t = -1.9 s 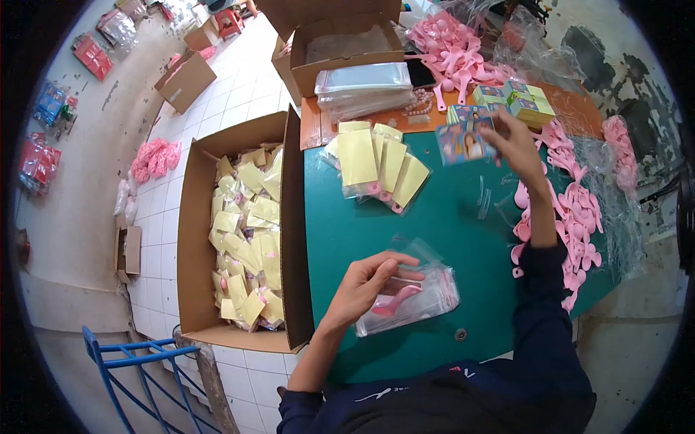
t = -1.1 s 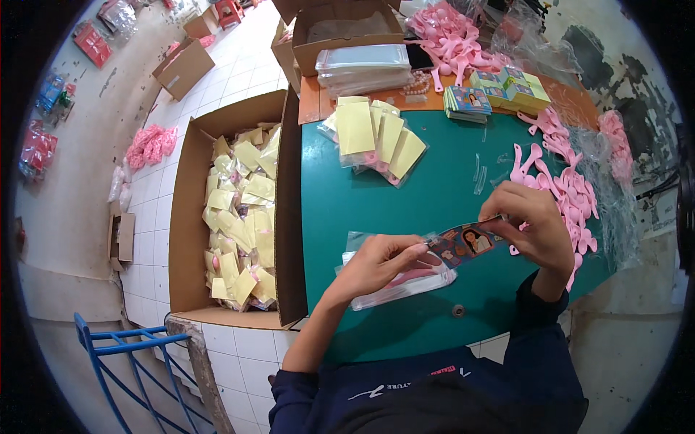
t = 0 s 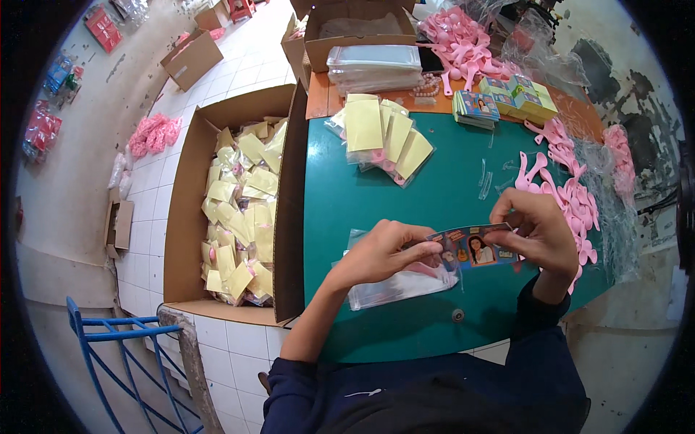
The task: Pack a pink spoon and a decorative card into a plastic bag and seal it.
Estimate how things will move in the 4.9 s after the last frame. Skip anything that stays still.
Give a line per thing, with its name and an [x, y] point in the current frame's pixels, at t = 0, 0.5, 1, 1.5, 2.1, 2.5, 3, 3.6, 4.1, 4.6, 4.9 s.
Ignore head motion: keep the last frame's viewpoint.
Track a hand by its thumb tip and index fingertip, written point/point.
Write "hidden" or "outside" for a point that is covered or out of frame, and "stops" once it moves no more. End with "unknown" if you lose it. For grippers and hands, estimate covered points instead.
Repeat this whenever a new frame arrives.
picture card with yellow back: [472, 246] [468, 239] [468, 243] [442, 251] [432, 260] [424, 252] [390, 245] [395, 234] [396, 241] stops
pink plastic spoon: [421, 268] [422, 262] [427, 263] [423, 270] [418, 278] [424, 266] [411, 282] [398, 267] [398, 273] [395, 277] [394, 277]
clear plastic bag: [410, 266] [403, 261] [402, 261] [403, 266] [421, 267] [425, 257] [394, 263] [395, 252] [396, 255] [394, 261] [393, 262]
left hand: [441, 242]/[438, 247] [438, 236]/[435, 241] [445, 229]/[440, 235] [441, 253]/[438, 204] [388, 263]/[387, 214] [382, 252]/[375, 213] [390, 270]/[370, 228] [379, 295]/[362, 263] [385, 294]/[379, 266] [383, 294]/[392, 288] [381, 295]/[390, 288]
right hand: [487, 234]/[499, 225] [479, 229]/[489, 221] [486, 225]/[492, 217] [452, 252]/[445, 238] [455, 261]/[458, 259] [459, 259]/[456, 250] [420, 266]/[423, 232] [397, 303]/[398, 283] [394, 316]/[396, 307] [542, 201]/[538, 192] [432, 264]/[415, 250]

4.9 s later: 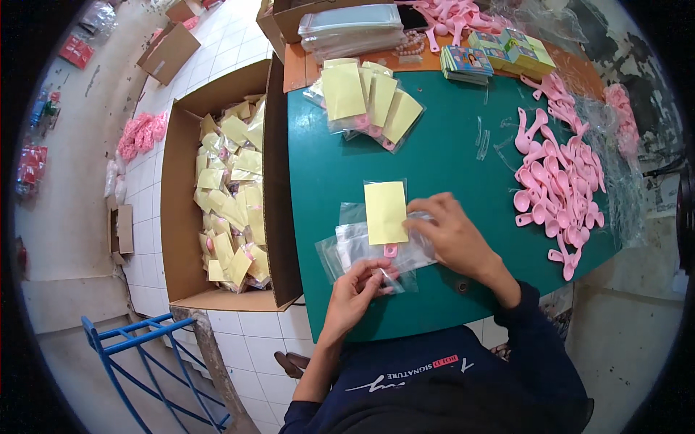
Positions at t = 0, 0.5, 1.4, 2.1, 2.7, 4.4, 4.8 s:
picture card with yellow back: [386, 213] [385, 212] [392, 221] [388, 212] [338, 84] [343, 131] [343, 131]
pink plastic spoon: [391, 248] [396, 250] [405, 262] [402, 254] hidden [355, 164] [355, 164]
clear plastic bag: [389, 232] [390, 233] [395, 227] [391, 220] [341, 94] [347, 137] [347, 137]
pink plastic spoon: hidden hidden hidden hidden hidden [442, 202] [392, 219]
clear plastic bag: hidden hidden hidden hidden [395, 246] [418, 217] [402, 214]
left hand: [379, 269]/[388, 260] [377, 271]/[374, 251] [392, 275]/[386, 268] [385, 257]/[378, 229] [377, 125]/[381, 97] [416, 206]/[423, 189] [394, 191]/[417, 202]
right hand: [430, 232]/[411, 219] [410, 271]/[414, 260] [426, 263]/[427, 258] [426, 244]/[421, 229] [540, 190]/[541, 176] [466, 181]/[460, 165] [456, 93]/[446, 101]

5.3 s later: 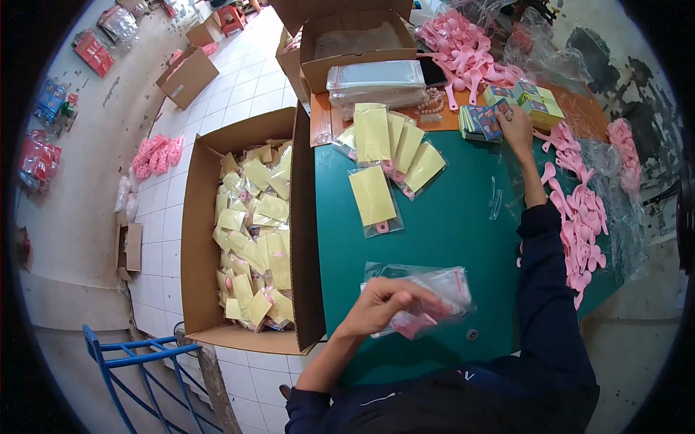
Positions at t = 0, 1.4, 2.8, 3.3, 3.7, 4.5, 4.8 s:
picture card with yellow back: [488, 119] [455, 287] [410, 268] [412, 267] [412, 273] [417, 279] [414, 284]
pink plastic spoon: [415, 320] [425, 304] [425, 296] [431, 294] [431, 301] [435, 309] [430, 316]
clear plastic bag: [424, 311] [419, 298] [412, 280] [415, 281] [416, 286] [420, 295] [414, 290]
left hand: [409, 295]/[437, 302] [439, 283]/[438, 256] [395, 312]/[384, 278] [400, 330]/[393, 295] [411, 314]/[395, 277] [402, 330]/[410, 321] [406, 329]/[403, 322]
right hand: [499, 108]/[508, 104] [462, 288]/[452, 264] [434, 331]/[428, 306] [420, 337]/[421, 324] [445, 336]/[442, 327] [440, 319]/[440, 310] [439, 323]/[439, 316]

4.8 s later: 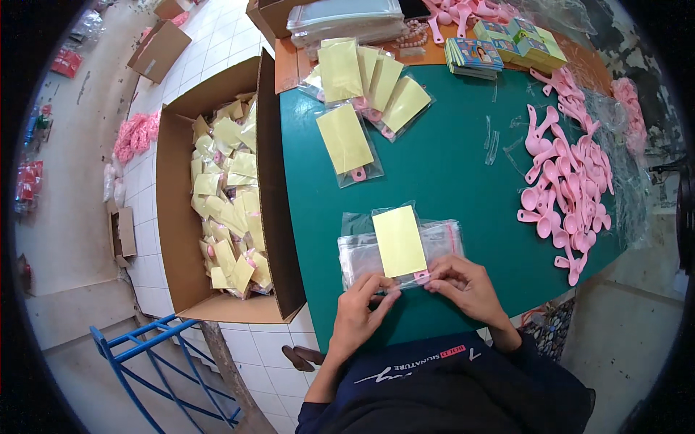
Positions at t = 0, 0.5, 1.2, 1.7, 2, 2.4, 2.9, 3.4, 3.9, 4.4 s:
picture card with yellow back: [400, 241] [396, 242] [334, 124] stops
pink plastic spoon: [421, 277] [417, 278] [380, 213] [349, 161] stops
clear plastic bag: [401, 246] [397, 247] [336, 133] stops
pink plastic spoon: [534, 218] [534, 218] [535, 219] [545, 220] [498, 242] [477, 242] [470, 229] [450, 212] [456, 192] [444, 200]
clear plastic bag: hidden hidden [400, 258] [409, 258] [412, 262] [410, 259] [410, 242] [415, 243] [414, 237] [416, 226]
left hand: [394, 290]/[391, 283] [387, 279]/[379, 271] [365, 169]/[360, 140] [422, 248]/[419, 228] [417, 242]/[413, 232] [410, 234]/[408, 227] [398, 228]/[389, 221] [405, 226]/[407, 202] [398, 227]/[400, 198] [403, 224]/[400, 194]
right hand: [431, 285]/[431, 277] [428, 271]/[433, 267] [532, 227]/[533, 207] [552, 211]/[553, 201] [521, 227]/[521, 214] [498, 223]/[503, 212] [489, 213]/[496, 200] [477, 184]/[488, 162] [485, 165]/[501, 147] [470, 169]/[485, 151]

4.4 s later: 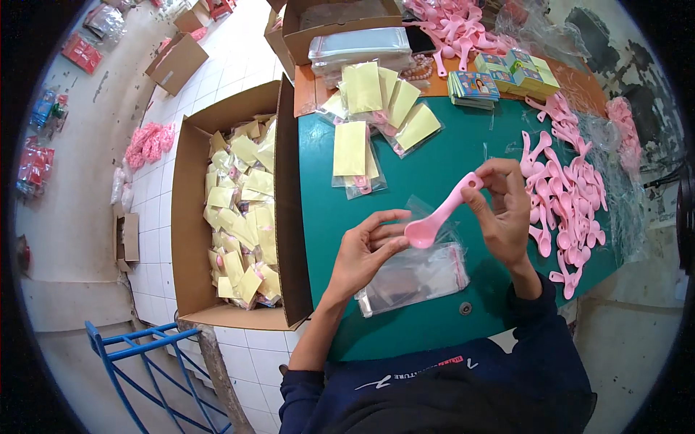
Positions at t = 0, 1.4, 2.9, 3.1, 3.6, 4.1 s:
pink plastic spoon: [442, 212] [402, 258] [405, 285] [403, 286] [410, 286] [410, 280]
clear plastic bag: [418, 239] [400, 253] [395, 268] [393, 269] [396, 268] [399, 262]
picture card with yellow back: [476, 86] [448, 224] [394, 251] [392, 255] [395, 254] [399, 244]
left hand: [407, 237]/[405, 212] [406, 234]/[414, 229] [378, 309]/[362, 278] [373, 312]/[366, 280] [386, 304]/[371, 270] [386, 293]/[396, 279]
right hand: [464, 186]/[478, 170] [467, 217]/[460, 197] [418, 313]/[411, 294] [394, 329]/[392, 314] [393, 325]/[397, 317] [589, 139]/[587, 133]

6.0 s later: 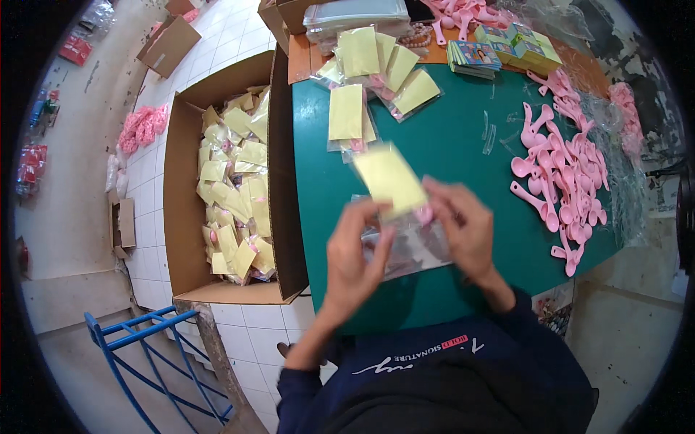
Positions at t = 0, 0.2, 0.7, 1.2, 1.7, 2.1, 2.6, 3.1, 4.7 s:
pink plastic spoon: [424, 214] [420, 93] hidden hidden hidden hidden hidden hidden hidden
clear plastic bag: [394, 187] [418, 96] stops
picture card with yellow back: [390, 179] [414, 91] stops
pink plastic spoon: [535, 203] [529, 203] [509, 204] [459, 207] [402, 236] [387, 248] [387, 251] [382, 243] [412, 257]
clear plastic bag: hidden [413, 240] [418, 222] [413, 225] [408, 227] [396, 239] [395, 235] [387, 232] [405, 249]
picture card with yellow back: [476, 55] [476, 55] [476, 55] [476, 55] [476, 55] [475, 59] [480, 59] [451, 161] [434, 243]
left hand: [391, 227]/[382, 200] [398, 173]/[384, 140] [426, 220]/[423, 205] [421, 223]/[419, 207] [405, 208]/[422, 210] [383, 219]/[408, 217] [388, 212]/[412, 212] [389, 198]/[409, 204] [420, 236]/[421, 193]
right hand: [434, 202]/[429, 179] [508, 164]/[510, 138] [513, 192]/[513, 179] [497, 190]/[499, 174] [447, 190]/[442, 169] [490, 54]/[501, 59] [494, 53]/[504, 49] [485, 149]/[485, 121] [457, 229]/[437, 216]

